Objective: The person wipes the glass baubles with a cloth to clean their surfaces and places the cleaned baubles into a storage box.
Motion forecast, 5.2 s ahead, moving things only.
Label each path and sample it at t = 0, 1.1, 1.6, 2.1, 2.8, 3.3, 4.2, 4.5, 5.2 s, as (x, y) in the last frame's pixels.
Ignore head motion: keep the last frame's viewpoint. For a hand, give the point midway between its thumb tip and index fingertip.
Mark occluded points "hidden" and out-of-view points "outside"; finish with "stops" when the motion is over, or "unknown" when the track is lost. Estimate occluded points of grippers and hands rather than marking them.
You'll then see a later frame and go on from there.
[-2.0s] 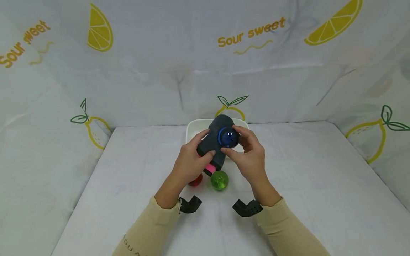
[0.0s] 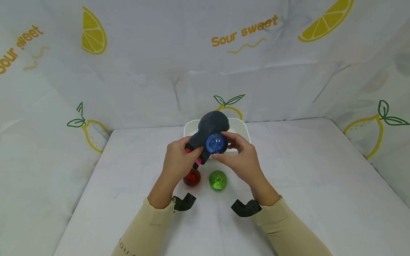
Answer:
dark gray and pink cloth: (204, 134) (206, 134) (210, 140) (214, 138) (213, 142) (207, 140) (208, 141) (208, 141) (206, 137)
blue glass ball: (217, 144) (220, 141) (226, 139) (232, 135) (235, 134) (224, 138) (224, 138) (226, 138) (222, 141)
left hand: (206, 147) (208, 149) (213, 152) (216, 152) (214, 151) (210, 149) (212, 151) (213, 151) (209, 147)
right hand: (223, 145) (226, 143) (230, 140) (237, 134) (239, 135) (230, 139) (230, 138) (230, 138) (228, 142)

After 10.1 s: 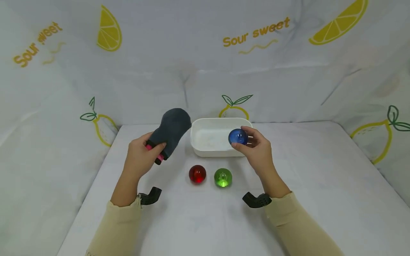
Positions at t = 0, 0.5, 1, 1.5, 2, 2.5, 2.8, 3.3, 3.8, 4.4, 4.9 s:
dark gray and pink cloth: (169, 133) (162, 151) (169, 158) stops
blue glass ball: (238, 138) (243, 139) (240, 140) (236, 144) (238, 143) (243, 145) stops
left hand: (168, 140) (160, 155) (173, 168) stops
right hand: (241, 136) (244, 137) (241, 138) (238, 141) (240, 139) (244, 138) (244, 139) (230, 162) (226, 178) stops

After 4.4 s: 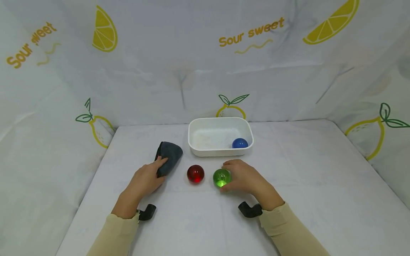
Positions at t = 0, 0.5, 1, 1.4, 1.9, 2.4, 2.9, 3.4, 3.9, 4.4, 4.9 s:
dark gray and pink cloth: (167, 158) (167, 158) (159, 154) (164, 141) (202, 133) (211, 136) stops
green glass ball: (222, 178) (221, 177) (222, 163) (225, 150) (231, 138) (226, 140) (227, 140) (227, 138) (224, 141) stops
left hand: (170, 168) (169, 167) (156, 157) (163, 145) (200, 136) (214, 136) stops
right hand: (226, 181) (226, 180) (224, 164) (228, 151) (234, 138) (229, 141) (229, 141) (232, 140) (229, 142) stops

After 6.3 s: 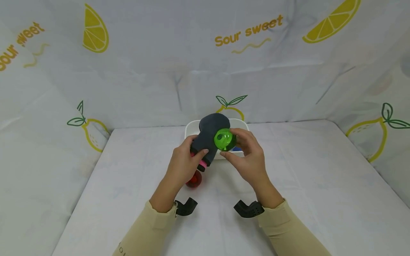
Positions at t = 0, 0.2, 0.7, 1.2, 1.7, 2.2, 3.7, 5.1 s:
dark gray and pink cloth: (208, 138) (206, 140) (209, 137) (213, 138) (210, 137) (208, 140) (211, 141) (215, 142)
green glass ball: (225, 139) (219, 144) (223, 142) (229, 140) (223, 145) (220, 147) (226, 144) (230, 142)
left hand: (209, 145) (210, 146) (213, 145) (217, 148) (213, 144) (212, 146) (215, 146) (217, 148)

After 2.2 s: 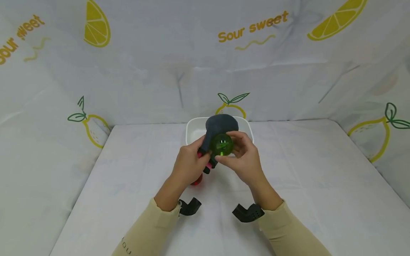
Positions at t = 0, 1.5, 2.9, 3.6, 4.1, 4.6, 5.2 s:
green glass ball: (222, 145) (228, 142) (232, 140) (227, 142) (221, 141) (222, 143) (235, 137)
right hand: (227, 146) (228, 143) (235, 138) (230, 145) (226, 145) (226, 145) (237, 136)

